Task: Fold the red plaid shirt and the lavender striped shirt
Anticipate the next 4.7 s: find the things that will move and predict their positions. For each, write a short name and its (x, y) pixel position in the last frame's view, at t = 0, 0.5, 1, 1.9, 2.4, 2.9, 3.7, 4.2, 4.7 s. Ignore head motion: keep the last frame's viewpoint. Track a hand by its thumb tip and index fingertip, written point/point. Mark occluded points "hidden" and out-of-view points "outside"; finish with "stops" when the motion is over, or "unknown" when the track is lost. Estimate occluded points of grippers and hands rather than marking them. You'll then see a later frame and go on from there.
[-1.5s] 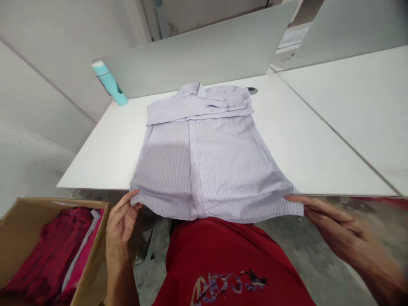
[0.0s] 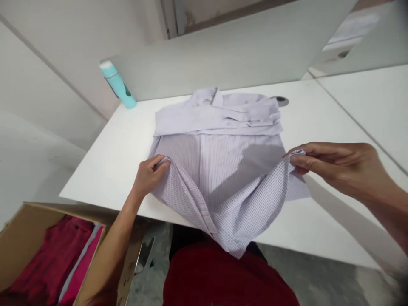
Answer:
lavender striped shirt: (220, 166) (216, 132) (218, 137) (220, 134) (220, 136) (218, 137) (218, 138) (222, 138) (218, 129)
left hand: (167, 162)/(166, 169) (164, 108)/(160, 109) unknown
right hand: (286, 158)/(289, 160) (261, 91)/(266, 92) (259, 98)/(261, 100) (264, 97)/(264, 101) (221, 92)/(219, 92) (218, 89)/(219, 92) (224, 97)/(222, 92) (226, 97)/(224, 97) (281, 114)/(282, 115)

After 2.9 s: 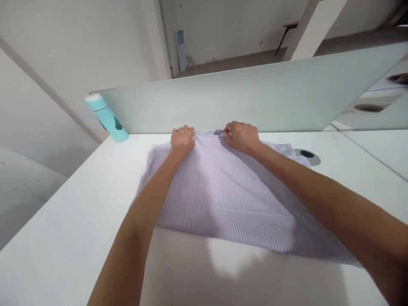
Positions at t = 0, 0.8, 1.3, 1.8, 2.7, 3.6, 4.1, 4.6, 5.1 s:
lavender striped shirt: (226, 189) (225, 188) (230, 189) (227, 184) (214, 178) (241, 236) (228, 225) (226, 237) (245, 243)
left hand: (190, 135)/(192, 138) (188, 141)/(190, 143) (186, 140)/(187, 140) (141, 160)/(143, 165) unknown
right hand: (227, 133)/(227, 135) (233, 142)/(230, 134) (237, 143)/(232, 140) (314, 176)/(312, 173) (314, 175)/(314, 177) unknown

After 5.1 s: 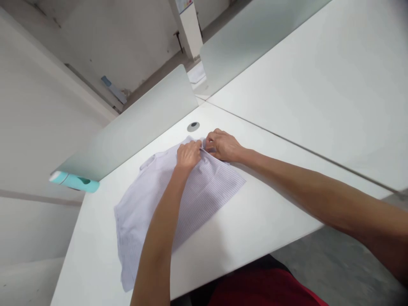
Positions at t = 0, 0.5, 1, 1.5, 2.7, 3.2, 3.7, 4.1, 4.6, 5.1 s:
lavender striped shirt: (182, 196) (180, 198) (179, 198) (178, 197) stops
left hand: (195, 149)/(200, 148) (187, 157)/(192, 156) (185, 160)/(190, 157) (192, 159)/(197, 150) (184, 161)/(191, 156) (179, 164)/(187, 160) (179, 161)/(188, 158) (180, 159)/(189, 156) (175, 158)/(184, 155) (188, 151)/(193, 149)
right hand: (207, 152)/(208, 155) (211, 151)/(210, 155) (207, 154)/(205, 156) (202, 156)/(197, 151) (194, 157)/(204, 163) (204, 161)/(204, 161) (200, 162)/(201, 164) (197, 166)/(195, 167) (201, 176)/(193, 176) (213, 175)/(217, 172)

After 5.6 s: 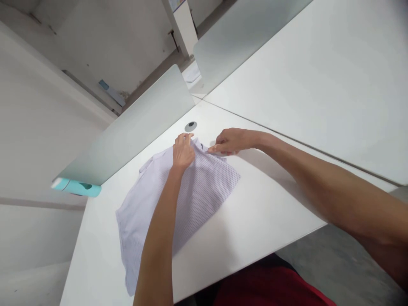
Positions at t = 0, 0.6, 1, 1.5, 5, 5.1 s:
lavender striped shirt: (182, 197) (184, 198) (184, 198) (177, 196) (141, 235) (140, 242)
left hand: (188, 148)/(193, 135) (194, 139)/(197, 142) (192, 140)/(196, 143) (172, 137)/(178, 135) (145, 231)/(147, 226) (136, 241)/(138, 234)
right hand: (208, 153)/(226, 154) (222, 159)/(226, 159) (223, 162)/(228, 160) (207, 154)/(226, 156) (122, 225)/(124, 219) (120, 229)/(122, 222)

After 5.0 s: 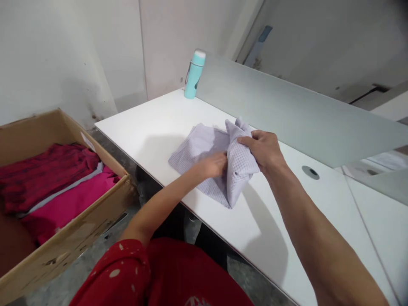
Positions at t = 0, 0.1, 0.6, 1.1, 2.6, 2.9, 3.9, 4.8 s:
left hand: (222, 161)/(227, 161) (209, 155)/(210, 154) (188, 145)/(186, 143) (184, 144)/(188, 145) (203, 155)/(203, 140) (192, 168)/(194, 153) stops
right hand: (237, 141)/(249, 142) (234, 141)/(247, 142) (200, 142)/(202, 144) (193, 141)/(193, 145) (282, 180)/(276, 180) (276, 190)/(266, 189) (263, 186)/(262, 177) (264, 175)/(253, 175)

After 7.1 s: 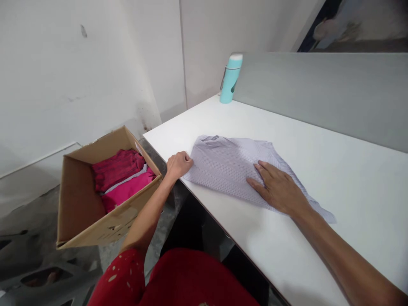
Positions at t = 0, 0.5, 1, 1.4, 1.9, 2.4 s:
left hand: (188, 161)/(188, 163) (192, 157)/(192, 157) (192, 163)/(191, 160) (196, 152)/(193, 152) (194, 151)/(193, 152) (191, 150)/(193, 151)

